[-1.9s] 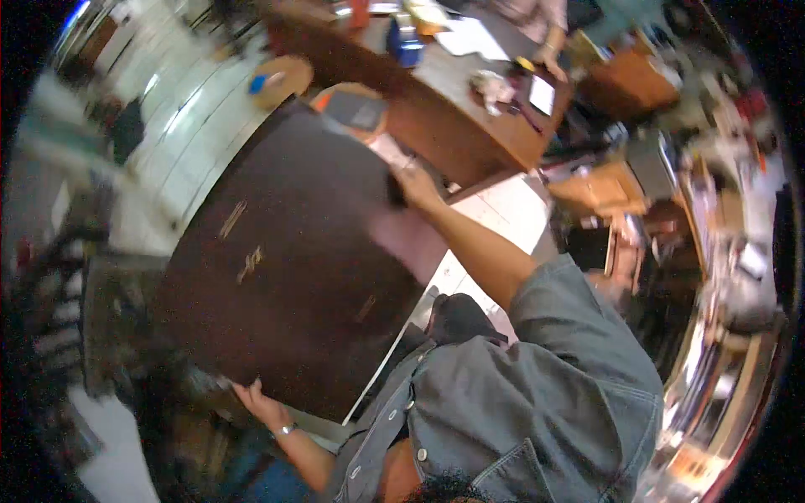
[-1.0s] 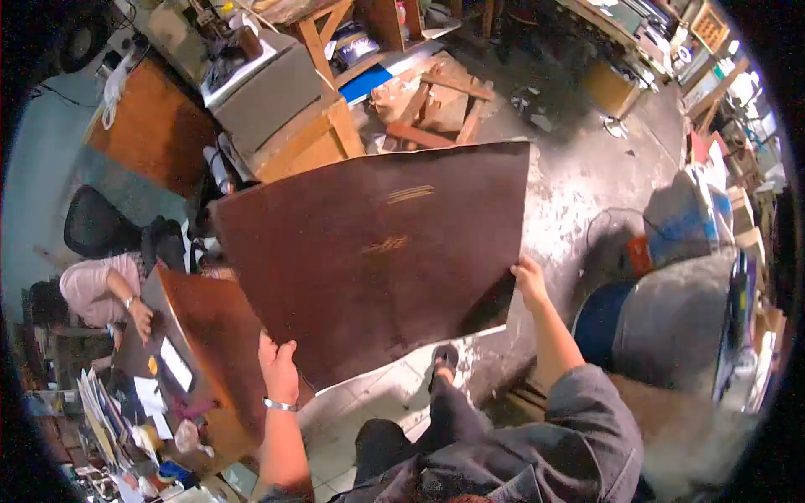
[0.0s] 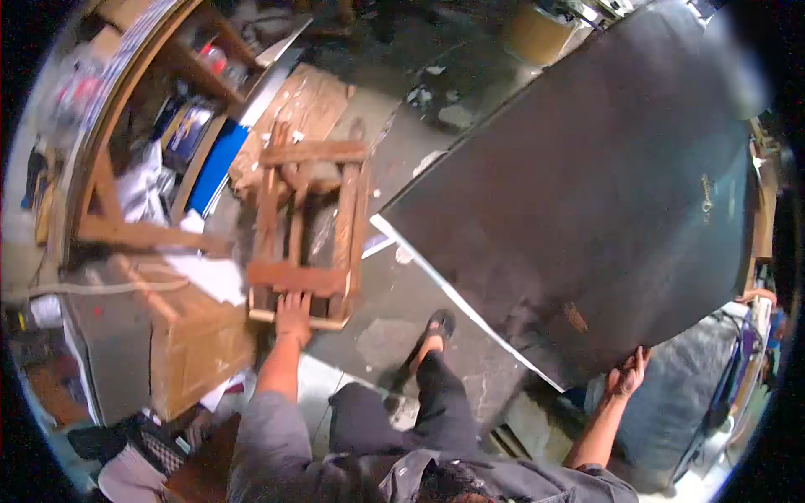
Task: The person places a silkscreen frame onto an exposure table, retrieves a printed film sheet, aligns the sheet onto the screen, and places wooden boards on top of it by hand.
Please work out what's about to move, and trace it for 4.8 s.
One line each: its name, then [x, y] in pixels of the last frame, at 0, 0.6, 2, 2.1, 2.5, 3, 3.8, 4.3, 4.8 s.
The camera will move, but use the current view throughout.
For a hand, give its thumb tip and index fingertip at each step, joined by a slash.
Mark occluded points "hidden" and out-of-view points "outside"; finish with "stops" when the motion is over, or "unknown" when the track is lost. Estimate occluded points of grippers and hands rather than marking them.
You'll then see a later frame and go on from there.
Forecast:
large maroon printed sheet: [585, 207] [624, 107] outside outside outside hidden hidden hidden hidden
wooden stool with dark seat: [308, 233] [308, 213] [314, 110] [311, 105] [327, 111] stops
left hand: [309, 325]/[306, 290] [302, 284]/[308, 253] [336, 52]/[330, 22] [332, 57]/[324, 31] [457, 169]/[459, 147] [574, 374]/[576, 374] outside outside outside
right hand: [637, 355]/[646, 342] [682, 215]/[685, 218] [567, 285]/[558, 306] [545, 405]/[549, 408] [430, 456]/[420, 463] [435, 468]/[420, 477] outside outside outside

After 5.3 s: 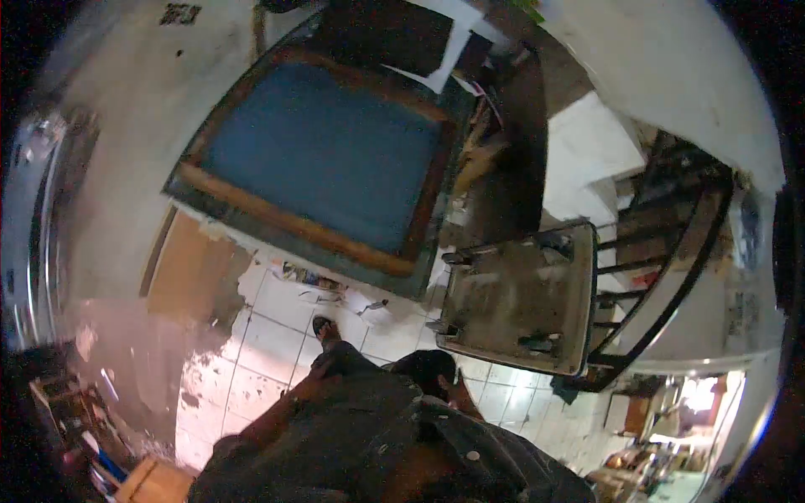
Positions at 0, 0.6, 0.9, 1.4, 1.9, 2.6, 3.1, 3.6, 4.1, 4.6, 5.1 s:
black foam pad: [384, 30] [384, 30] [384, 30] [384, 30] [384, 30] [383, 35] [406, 31] [404, 31] [413, 33] [407, 31] [402, 32]
large white paper sheet: [455, 44] [455, 44] [455, 44] [455, 44] [455, 44] [455, 44] [455, 44] [455, 44] [435, 11] [400, 42] [400, 42]
left hand: [337, 374]/[341, 373] [328, 340]/[335, 333] [279, 290]/[276, 285] [262, 245]/[261, 239] [270, 260]/[250, 265] [249, 270]/[248, 268] [258, 259]/[249, 265] [255, 266]/[250, 265] [263, 259]/[250, 264] [267, 252]/[248, 263] [260, 232]/[253, 240]
right hand: [442, 378]/[455, 362] [484, 361]/[485, 354] [497, 297]/[498, 308] [518, 274]/[518, 269] [462, 95]/[468, 87] [432, 65]/[435, 65] [445, 72]/[448, 60] [442, 64]/[445, 60] [459, 5]/[463, 2] [448, 64]/[454, 64] [428, 64]/[427, 64]

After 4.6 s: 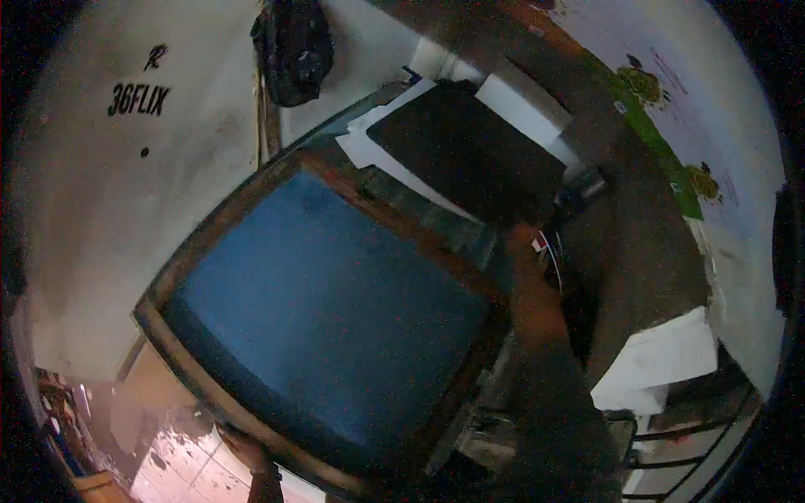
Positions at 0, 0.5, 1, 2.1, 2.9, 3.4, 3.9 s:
black foam pad: [465, 151] [460, 152] [483, 134] [606, 341] hidden hidden hidden
left hand: [234, 423]/[216, 419] [229, 403]/[226, 397] [237, 402]/[225, 397] [254, 412]/[232, 404] outside outside outside
right hand: [512, 206]/[521, 205] [487, 207]/[486, 204] [518, 172]/[514, 166] [572, 380]/[576, 362] unknown

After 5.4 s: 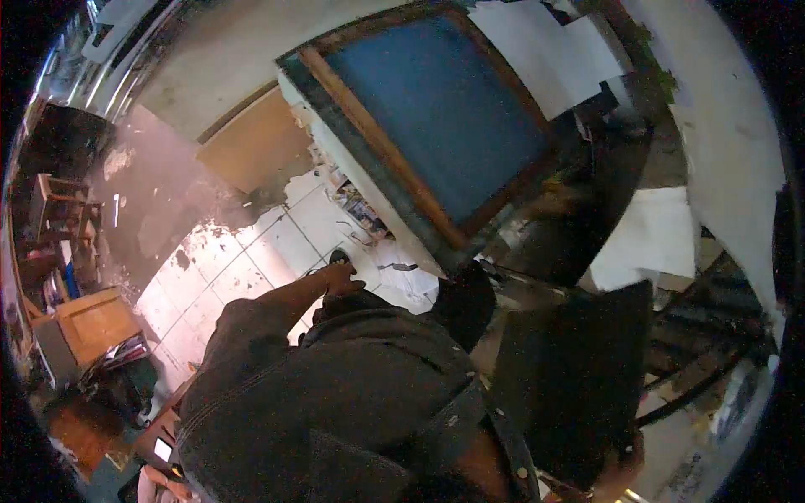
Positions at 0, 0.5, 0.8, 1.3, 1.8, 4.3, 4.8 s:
black foam pad: [572, 377] [630, 340] [623, 340] [634, 324] [617, 314] hidden hidden
left hand: [366, 286]/[358, 279] [472, 304]/[490, 292] [506, 306]/[519, 289] [546, 272]/[545, 249] [561, 229]/[556, 210] unknown
right hand: [614, 438]/[632, 421] [673, 473]/[694, 459] [676, 470]/[692, 460] [686, 433]/[692, 427] [654, 422]/[656, 413] unknown

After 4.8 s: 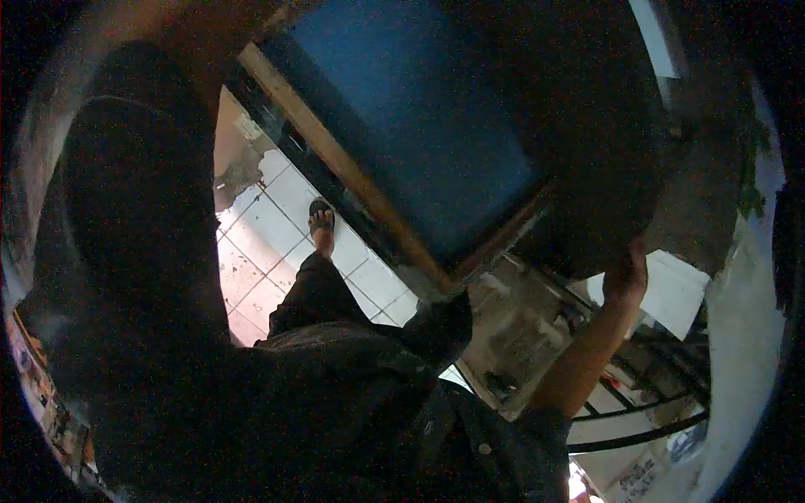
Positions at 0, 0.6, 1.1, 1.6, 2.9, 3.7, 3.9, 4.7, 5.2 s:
black foam pad: hidden [448, 107] [444, 109] [441, 102] [480, 140] stops
large white paper sheet: [584, 46] [584, 46] [584, 46] [584, 46] [584, 46] [585, 18] outside outside outside
black foam pad: hidden hidden hidden hidden [662, 119] [662, 119] [662, 119] [617, 36] [610, 31]

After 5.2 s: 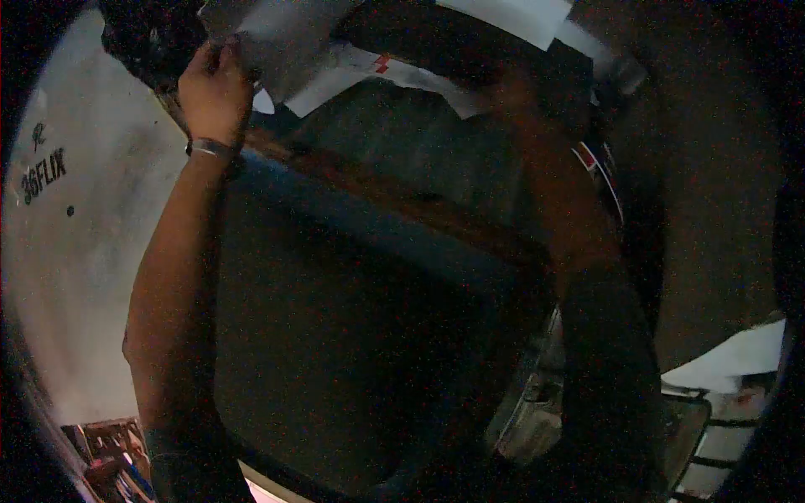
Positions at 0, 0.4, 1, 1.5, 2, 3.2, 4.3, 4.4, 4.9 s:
large white paper sheet: [277, 38] [266, 27] [268, 83] [298, 64] [308, 65] [308, 65] [308, 65] [308, 65] hidden
black foam pad: [447, 50] [444, 56] [388, 142] [448, 156] [458, 428] hidden [190, 73] [202, 80] [121, 164]
left hand: [237, 44]/[238, 42] [217, 28]/[213, 20] [259, 109]/[265, 88] [303, 105]/[310, 78] [265, 203]/[253, 162] outside [123, 464]/[111, 451] [126, 466]/[113, 453] [96, 393]/[87, 377]
right hand: [484, 70]/[513, 58] [533, 17]/[560, 17] [488, 227]/[502, 204] [550, 278]/[578, 256] [503, 479]/[504, 444] outside [289, 131]/[308, 96] [294, 130]/[311, 96] [221, 377]/[216, 347]

